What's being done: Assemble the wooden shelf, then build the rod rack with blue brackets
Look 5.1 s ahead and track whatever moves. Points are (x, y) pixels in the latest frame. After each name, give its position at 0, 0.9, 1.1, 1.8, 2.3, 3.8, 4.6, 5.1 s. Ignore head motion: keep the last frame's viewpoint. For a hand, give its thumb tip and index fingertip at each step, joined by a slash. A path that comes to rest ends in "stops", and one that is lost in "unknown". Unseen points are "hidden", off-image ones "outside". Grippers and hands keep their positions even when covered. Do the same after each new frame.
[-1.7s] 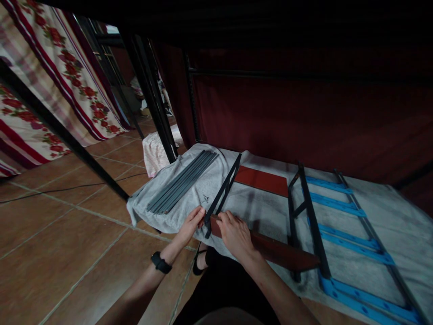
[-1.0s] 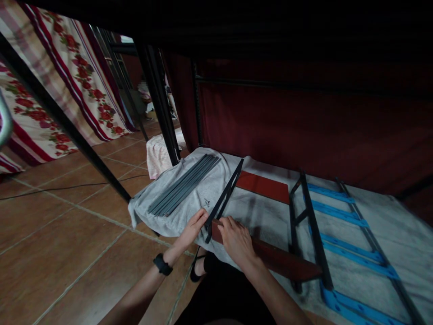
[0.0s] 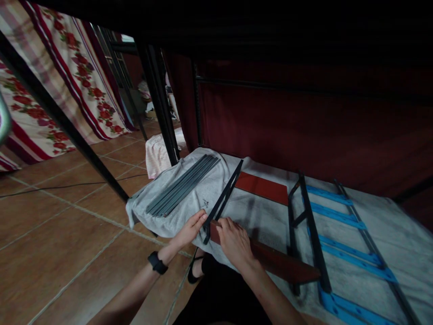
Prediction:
long reddish-brown wooden board: (262, 255) (261, 256) (262, 255) (259, 253) (259, 253) (246, 243) stops
black metal side frame: (304, 224) (304, 224) (304, 224) (305, 226) (305, 225) (317, 230) (318, 229) (321, 232)
right hand: (219, 228)/(217, 229) (220, 228)/(217, 228) (223, 234)/(218, 223) (339, 290)/(333, 277) (339, 293)/(330, 280) (370, 306)/(355, 297) (346, 278)/(335, 274) (341, 272)/(330, 270)

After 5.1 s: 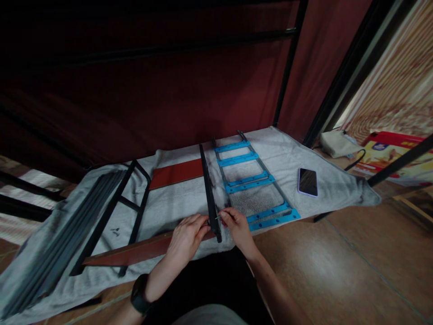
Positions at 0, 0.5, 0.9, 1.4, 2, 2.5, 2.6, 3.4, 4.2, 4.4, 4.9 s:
left hand: (206, 226)/(210, 222) (205, 227)/(210, 222) (203, 227)/(210, 222) (202, 228)/(210, 224) (213, 237)/(210, 222) (212, 234)/(214, 214) (213, 234)/(214, 213) (214, 234)/(214, 212) (213, 233)/(215, 212) stops
right hand: (222, 214)/(219, 216) (220, 218)/(217, 220) (216, 218)/(214, 221) (215, 215)/(215, 225) (213, 213)/(215, 229) (221, 215)/(218, 220) (218, 220)/(216, 220) (219, 217)/(217, 218) (216, 217)/(215, 221) (216, 217)/(215, 222) (215, 217)/(218, 227)

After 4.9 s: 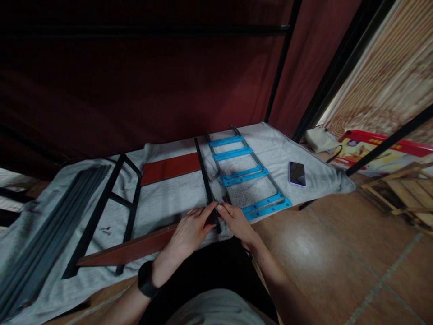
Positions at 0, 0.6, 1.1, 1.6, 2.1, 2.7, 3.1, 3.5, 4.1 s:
long reddish-brown wooden board: (150, 243) (152, 243) (151, 244) (147, 245) (146, 245) (147, 245) (145, 244) (151, 246) (159, 242)
left hand: (213, 225)/(217, 205) (208, 221)/(216, 205) (206, 221)/(216, 204) (206, 222)/(213, 200) (193, 228)/(194, 211) (190, 226)/(191, 215) (189, 228)/(191, 215) (52, 276)/(59, 261) (58, 273)/(75, 270)

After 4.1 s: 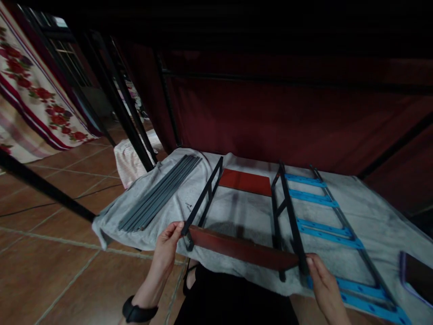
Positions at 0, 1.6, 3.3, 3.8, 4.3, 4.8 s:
right hand: (307, 264)/(302, 268) (308, 255)/(306, 269) (307, 257)/(305, 268) (313, 255)/(308, 270) (308, 261)/(301, 260) (307, 256)/(306, 267)

